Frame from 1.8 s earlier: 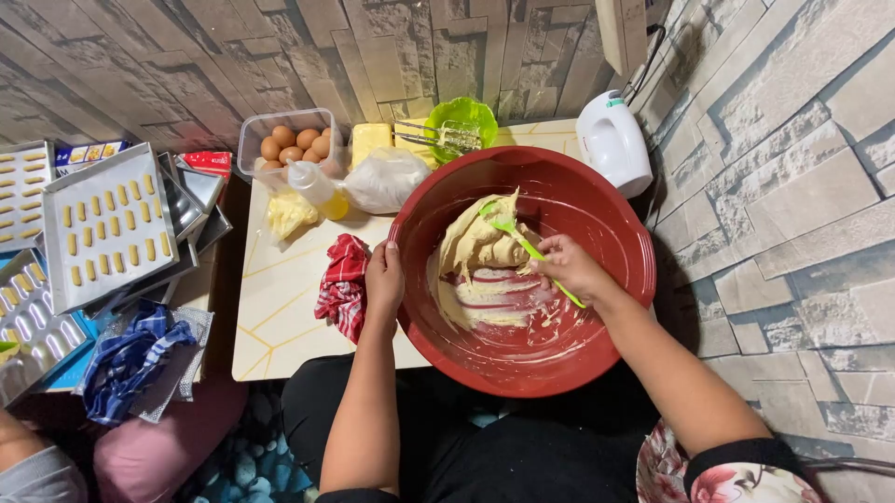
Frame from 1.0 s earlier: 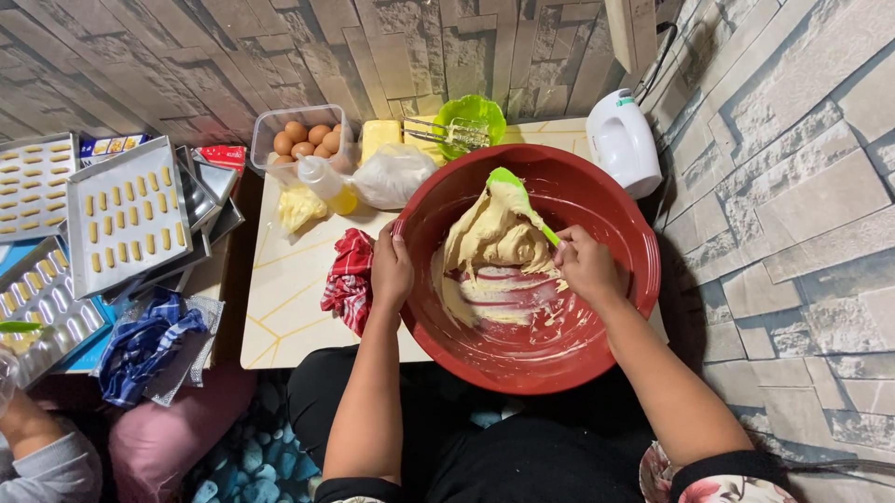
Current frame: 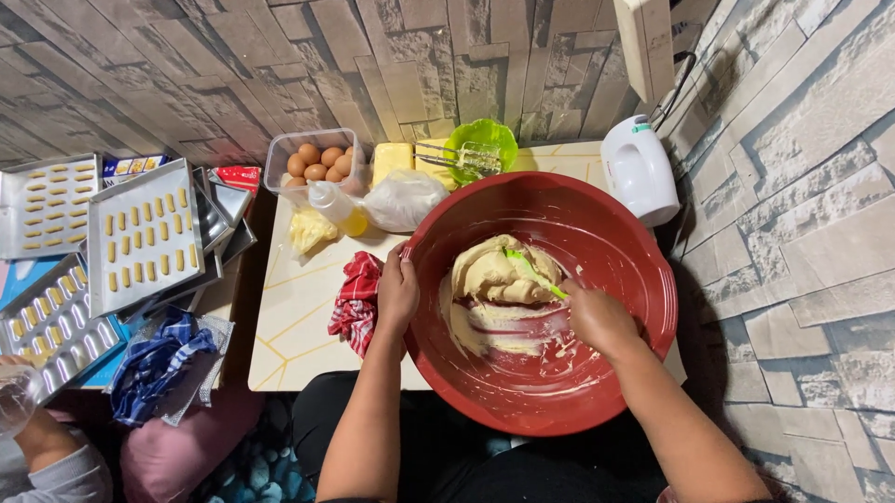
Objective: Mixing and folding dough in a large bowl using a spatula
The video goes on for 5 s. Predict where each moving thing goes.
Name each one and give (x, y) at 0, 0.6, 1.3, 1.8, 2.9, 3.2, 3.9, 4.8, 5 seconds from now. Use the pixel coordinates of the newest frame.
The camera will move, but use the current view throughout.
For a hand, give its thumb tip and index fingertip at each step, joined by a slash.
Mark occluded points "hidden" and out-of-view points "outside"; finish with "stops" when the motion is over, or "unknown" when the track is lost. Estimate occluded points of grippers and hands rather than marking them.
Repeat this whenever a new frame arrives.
green spatula: (540, 277) (538, 277) (540, 276) (542, 274) (540, 279) (540, 281) (554, 272) (545, 340) (545, 352)
left hand: (404, 258)/(406, 241) (397, 254)/(400, 234) (404, 188)/(402, 185) (417, 193)/(415, 196) (498, 246)/(500, 223) (462, 270)/(464, 248) (404, 264)/(396, 243) (401, 257)/(401, 237) (402, 258)/(401, 237)
right hand: (563, 311)/(555, 303) (560, 309)/(554, 287) (560, 309)/(554, 292) (555, 308)/(550, 293) (554, 307)/(553, 288) (552, 311)/(550, 292) (594, 302)/(586, 288) (587, 346)/(584, 353) (572, 360)/(558, 344)

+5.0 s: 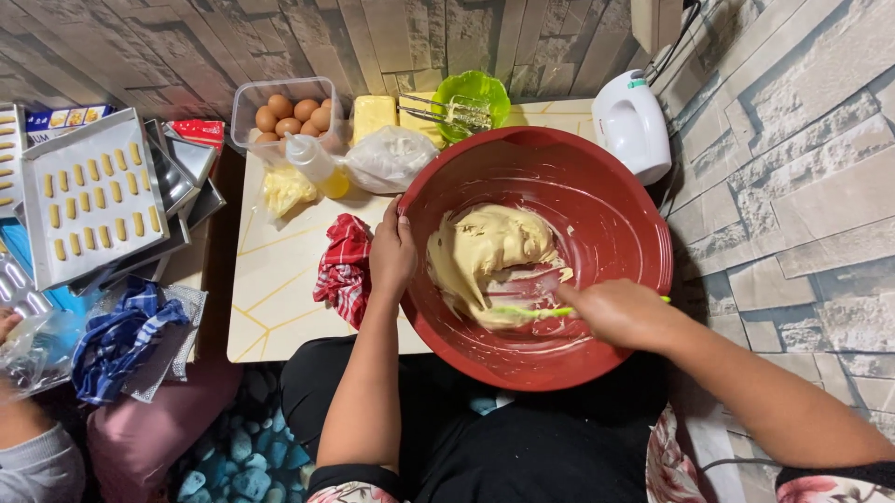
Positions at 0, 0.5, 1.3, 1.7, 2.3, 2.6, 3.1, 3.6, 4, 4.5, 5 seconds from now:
green spatula: (551, 312) (525, 214) (552, 197) (506, 210) (523, 283) (565, 276) (567, 274) (570, 222) (489, 238) (563, 223) (491, 240)
left hand: (402, 218)/(399, 196) (408, 220)/(401, 196) (405, 212)/(401, 201) (399, 211)/(397, 202) (395, 215)/(400, 205) (393, 216)/(400, 209) (394, 217)/(400, 210) (398, 215)/(399, 206) (397, 214)/(397, 206) (398, 235)/(390, 216) (401, 211)/(397, 194)
right hand: (580, 319)/(563, 303) (546, 225)/(531, 214) (580, 213)/(563, 201) (521, 212)/(514, 212) (569, 305)/(546, 291) (612, 301)/(598, 289) (617, 322)/(588, 279) (597, 267)/(584, 242) (520, 266)/(506, 253) (588, 269)/(576, 248) (520, 267)/(504, 256)

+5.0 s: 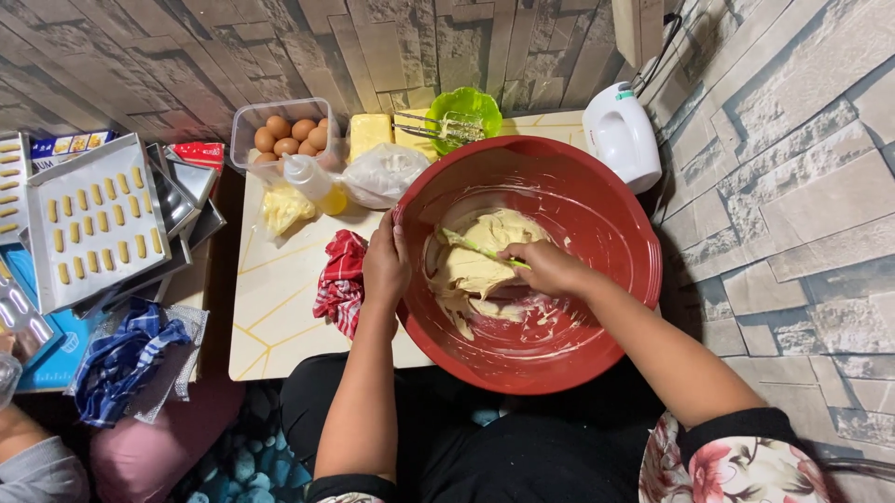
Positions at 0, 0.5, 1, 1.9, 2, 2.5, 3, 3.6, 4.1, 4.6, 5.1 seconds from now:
green spatula: (487, 251) (551, 232) (481, 255) (479, 263) (477, 277) (512, 227) (484, 272) (472, 271) (533, 345) (477, 275) (542, 271)
pale yellow dough: (485, 254) (493, 253) (488, 246) (483, 253) (484, 253) (495, 259) (493, 251) (487, 253) (500, 263) (502, 251) (505, 256)
left hand: (397, 225)/(394, 208) (399, 251)/(385, 232) (396, 225)/(390, 204) (401, 232)/(398, 204) (402, 230)/(398, 205) (394, 245)/(389, 225) (394, 240)/(388, 223) (391, 239)/(390, 224) (396, 233)/(397, 216) (391, 233)/(395, 216) (399, 238)/(399, 222)
right hand: (516, 277)/(500, 266) (578, 278)/(564, 257) (514, 281)/(500, 274) (507, 264)/(495, 261) (515, 283)/(500, 280) (537, 260)/(528, 247) (519, 293)/(507, 286) (506, 291)/(493, 286) (571, 348)/(556, 346) (499, 297)/(488, 290) (598, 296)/(586, 290)

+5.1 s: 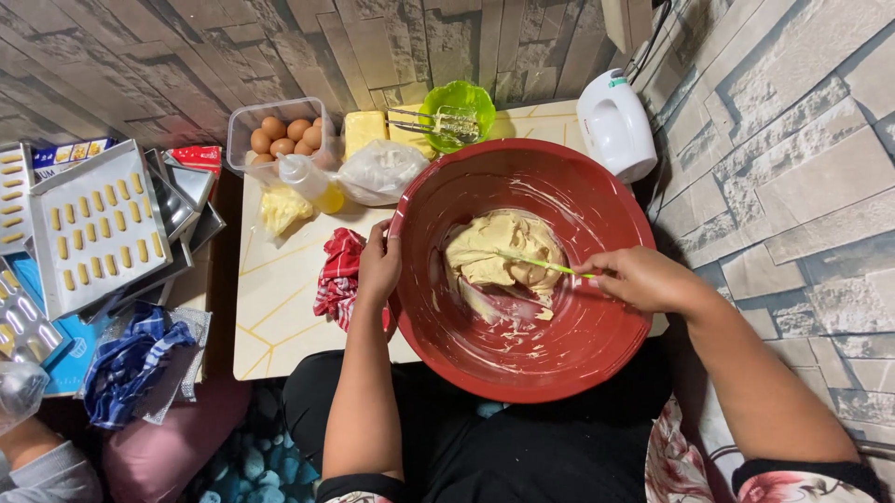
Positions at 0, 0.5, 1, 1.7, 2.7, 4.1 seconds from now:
green spatula: (538, 263) (487, 282) (561, 324) (567, 226) (520, 250) (492, 338)
pale yellow dough: (501, 249) (499, 254) (502, 265) (509, 254) (507, 279) (500, 273)
left hand: (395, 235)/(395, 219) (393, 232)/(394, 227) (394, 231)/(395, 227) (410, 241)/(397, 221) (408, 274)/(394, 254) (394, 251)/(400, 230)
right hand: (595, 286)/(583, 281) (507, 320)/(505, 316) (601, 350)/(596, 342) (589, 265)/(582, 255) (567, 276)/(551, 269) (515, 356)/(505, 358)

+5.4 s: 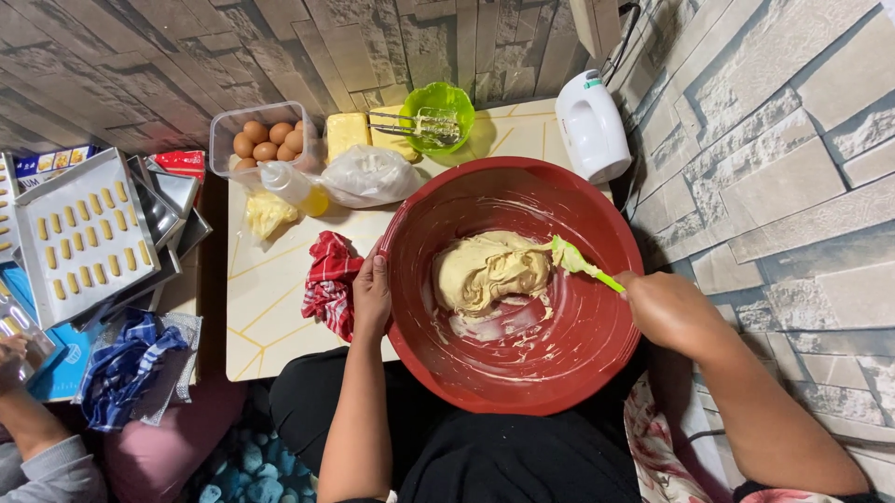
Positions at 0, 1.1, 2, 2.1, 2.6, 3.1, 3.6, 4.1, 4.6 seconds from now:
green spatula: (590, 268) (463, 278) (597, 312) (588, 316) (550, 282) (538, 252) (528, 230) (505, 265) (483, 307)
pale yellow dough: (491, 271) (478, 274) (484, 281) (486, 280) (482, 276) (473, 268) (470, 268) (465, 272) (460, 287)
right hand: (623, 296)/(620, 291) (496, 315)/(492, 305) (638, 339)/(617, 318) (623, 346)/(616, 334) (568, 309)/(563, 293) (564, 283)/(561, 275) (553, 239)/(552, 236) (519, 287)/(511, 272) (522, 346)/(512, 341)

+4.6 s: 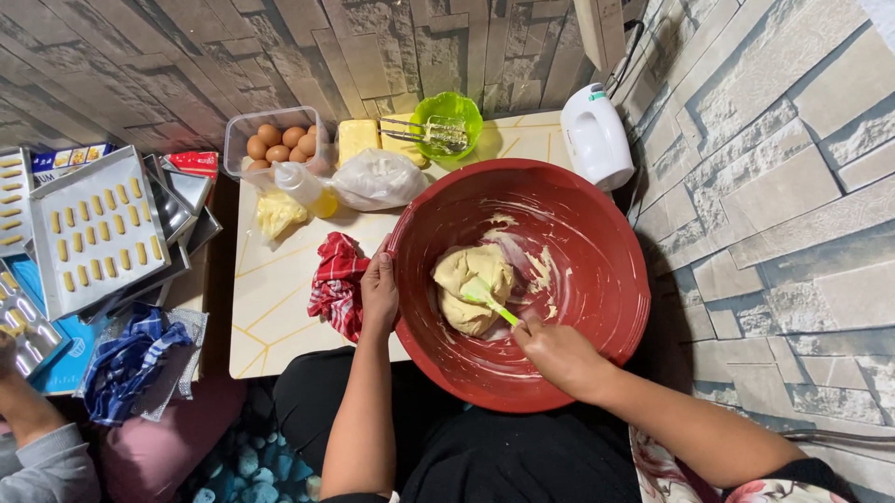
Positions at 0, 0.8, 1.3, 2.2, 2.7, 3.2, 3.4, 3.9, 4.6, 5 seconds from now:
green spatula: (494, 305) (504, 292) (540, 326) (488, 329) (495, 290) (535, 261) (543, 259) (531, 259) (545, 250) (579, 241)
pale yellow dough: (471, 285) (474, 287) (475, 286) (472, 281) (480, 269) (490, 266) stops
right hand: (532, 344)/(521, 338) (530, 317)/(525, 311) (583, 343)/(575, 337) (514, 358)/(508, 344) (516, 296)/(517, 289) (555, 272)/(563, 273) (565, 271)/(572, 275) (557, 293)/(544, 272) (596, 288)/(581, 276) (628, 265)/(614, 257)

